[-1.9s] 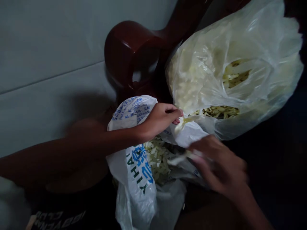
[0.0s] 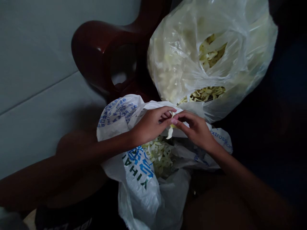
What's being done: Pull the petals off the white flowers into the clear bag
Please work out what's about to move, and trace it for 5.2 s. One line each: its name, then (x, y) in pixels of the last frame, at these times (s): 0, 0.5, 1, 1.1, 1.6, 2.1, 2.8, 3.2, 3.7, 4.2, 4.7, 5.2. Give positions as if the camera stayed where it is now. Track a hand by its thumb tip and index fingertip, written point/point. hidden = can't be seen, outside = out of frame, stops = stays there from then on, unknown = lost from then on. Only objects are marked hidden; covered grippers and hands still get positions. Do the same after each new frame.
white flower: (172, 125) (172, 109) (166, 113) (167, 113) (181, 122) (180, 125) (180, 123) (176, 113) (166, 114) (175, 123) (179, 120) (180, 121)
left hand: (177, 120)/(178, 112) (171, 110)/(173, 100) (168, 108)/(167, 101) (169, 111)/(167, 103) (182, 118)/(184, 115) (181, 119)/(184, 113) (179, 118)/(182, 110) (175, 112)/(176, 102) (166, 105)/(165, 102) (174, 116)/(171, 114) (180, 118)/(181, 113) (179, 118)/(179, 110)
right hand: (175, 123)/(174, 121) (227, 106)/(227, 105) (196, 129)/(194, 129) (183, 134)/(184, 131) (179, 125)/(180, 121) (180, 124)/(179, 121) (182, 122)/(180, 123) (229, 102)/(236, 102) (197, 129)/(192, 129) (182, 128)/(178, 123) (181, 122)/(177, 120) (184, 122)/(179, 122)

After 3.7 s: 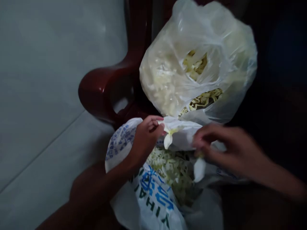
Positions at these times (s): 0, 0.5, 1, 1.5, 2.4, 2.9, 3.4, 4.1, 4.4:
white flower: (168, 133) (179, 141) (183, 137) (183, 138) (166, 120) (182, 135) (184, 136) stops
left hand: (165, 124)/(164, 120) (176, 133)/(174, 131) (182, 135)/(183, 128) (182, 135)/(180, 125) (163, 116)/(158, 107) (182, 135)/(178, 129) (184, 135)/(180, 128) (186, 136)/(180, 126) (186, 136)/(180, 126)
right hand: (202, 145)/(197, 146) (187, 146)/(182, 141) (184, 139)/(181, 136) (187, 139)/(183, 139) (254, 109)/(248, 107) (186, 147)/(184, 141) (184, 143)/(182, 136) (190, 139)/(184, 137) (188, 140)/(182, 137)

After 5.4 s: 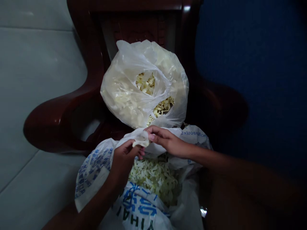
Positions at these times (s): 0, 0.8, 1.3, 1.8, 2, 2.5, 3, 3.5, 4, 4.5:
white flower: (141, 141) (139, 144) (142, 144) (144, 150) (145, 149) (143, 142) (137, 139) (111, 140) hidden hidden
left hand: (143, 145)/(144, 148) (137, 144)/(136, 149) (142, 145)/(144, 147) (141, 142)/(143, 139) (142, 142)/(141, 139) (143, 144)/(141, 138) (132, 139)/(126, 132) (109, 136)/(105, 126) (140, 172)/(154, 162) (139, 176)/(149, 172)
right hand: (149, 138)/(148, 140) (149, 149)/(144, 144) (146, 146)/(141, 141) (144, 145)/(142, 142) (145, 144)/(142, 140) (147, 142)/(143, 142) (164, 119)/(162, 122) (151, 162)/(147, 161) (160, 113)/(161, 116) (159, 121)/(159, 119)

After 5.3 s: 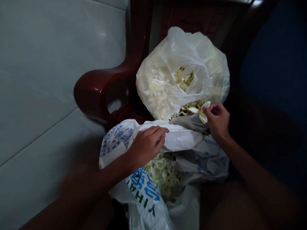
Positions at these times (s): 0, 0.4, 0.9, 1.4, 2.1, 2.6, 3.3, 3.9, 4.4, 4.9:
white flower: (201, 112) (174, 130) (161, 121) (168, 130) (171, 128) (171, 137) (175, 138) (173, 139) (169, 137) (168, 135)
left hand: (164, 136)/(170, 133) (173, 134)/(170, 125) (160, 122)/(159, 123) (167, 130)/(165, 128) (169, 131)/(171, 131) (175, 139)/(174, 140) (175, 138)/(175, 138) (174, 138)/(174, 138) (169, 137)/(169, 140) (171, 136)/(170, 140)
right hand: (204, 108)/(208, 110) (173, 127)/(175, 122) (187, 114)/(182, 113) (172, 133)/(171, 133) (193, 113)/(192, 114) (173, 134)/(170, 128) (171, 126)/(170, 128) (171, 132)/(169, 131) (169, 135)/(167, 130) (169, 133)/(169, 131)

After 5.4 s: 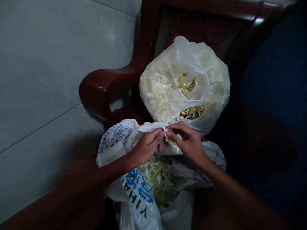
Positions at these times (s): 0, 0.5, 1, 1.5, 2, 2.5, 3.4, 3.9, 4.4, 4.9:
white flower: (166, 135) (167, 141) (167, 140) (166, 135) (161, 128) (162, 130) (168, 136) (163, 132) (154, 123) (170, 142)
left hand: (164, 133)/(165, 145) (165, 135)/(163, 146) (166, 135)/(163, 145) (166, 135)/(165, 142) (159, 127)/(160, 135) (161, 128)/(162, 137) (168, 134)/(168, 133) (165, 128)/(167, 132) (154, 121)/(156, 124) (171, 141)/(169, 143)
right hand: (169, 135)/(166, 129) (167, 139)/(166, 135) (170, 138)/(166, 137) (170, 134)/(169, 137) (193, 120)/(193, 121) (195, 119)/(194, 120) (170, 137)/(169, 136) (182, 133)/(182, 132) (185, 143)/(186, 130) (172, 140)/(170, 133)

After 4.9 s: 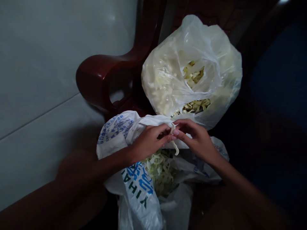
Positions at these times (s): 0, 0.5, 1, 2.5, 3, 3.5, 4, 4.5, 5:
white flower: (173, 136) (176, 138) (174, 136) (170, 137) (170, 143) (167, 139) (166, 138) (166, 128) (159, 126)
left hand: (175, 135)/(172, 138) (178, 135)/(174, 140) (177, 132)/(173, 139) (172, 136)/(167, 138) (171, 142)/(166, 145) (167, 138)/(162, 143) (165, 137)/(162, 144) (159, 123)/(158, 132) (158, 120)/(158, 128)
right hand: (176, 134)/(174, 127) (176, 132)/(175, 131) (176, 132)/(173, 130) (172, 132)/(170, 130) (172, 138)/(170, 136) (169, 133)/(167, 133) (170, 133)/(167, 134) (186, 126)/(182, 128) (228, 118)/(228, 122)

